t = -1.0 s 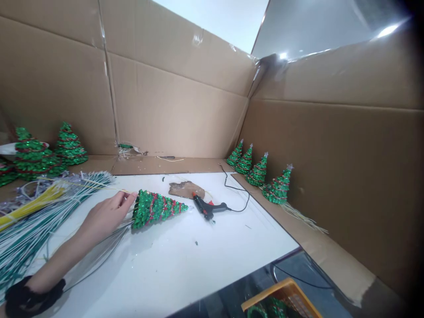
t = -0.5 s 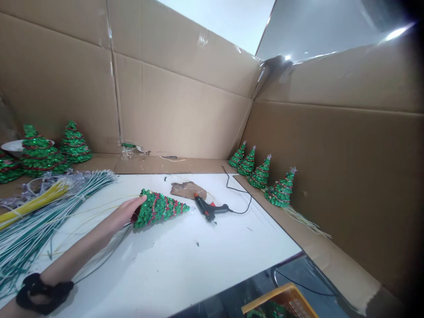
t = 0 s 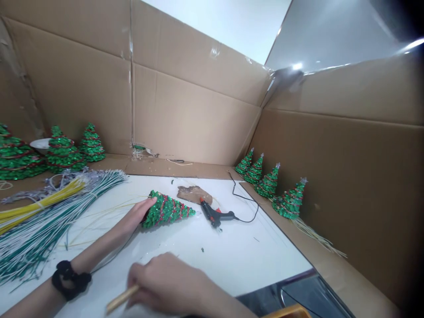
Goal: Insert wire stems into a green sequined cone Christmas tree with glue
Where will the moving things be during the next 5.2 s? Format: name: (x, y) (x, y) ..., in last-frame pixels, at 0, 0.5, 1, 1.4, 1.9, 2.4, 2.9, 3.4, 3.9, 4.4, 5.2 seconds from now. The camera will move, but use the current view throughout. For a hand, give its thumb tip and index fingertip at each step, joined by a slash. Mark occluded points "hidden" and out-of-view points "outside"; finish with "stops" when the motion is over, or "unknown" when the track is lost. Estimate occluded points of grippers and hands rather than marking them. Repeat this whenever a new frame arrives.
wooden-handled awl: (126, 298) (177, 241) stops
pale yellow wire stem: hidden hidden hidden hidden hidden (167, 254) (173, 236) (159, 252) (155, 258) (160, 253) (183, 225)
left hand: (158, 197)/(163, 203) (157, 198)/(162, 203) (159, 200)/(157, 215) (157, 202)/(155, 215) (143, 198)/(143, 210) (178, 230)/(182, 220) (180, 228)/(181, 244) (174, 222)/(174, 237) (174, 217)/(176, 227) (178, 223)/(184, 222) (184, 229)/(177, 234)
right hand: (136, 297)/(141, 280) (208, 228)/(192, 219) (220, 214)/(207, 204) (182, 179)/(184, 178) (204, 152)/(200, 151) (196, 192)/(192, 190) (181, 198)/(182, 198) (176, 198)/(175, 199) (174, 203)/(170, 202) (176, 200)/(178, 200) (204, 182)/(207, 184)

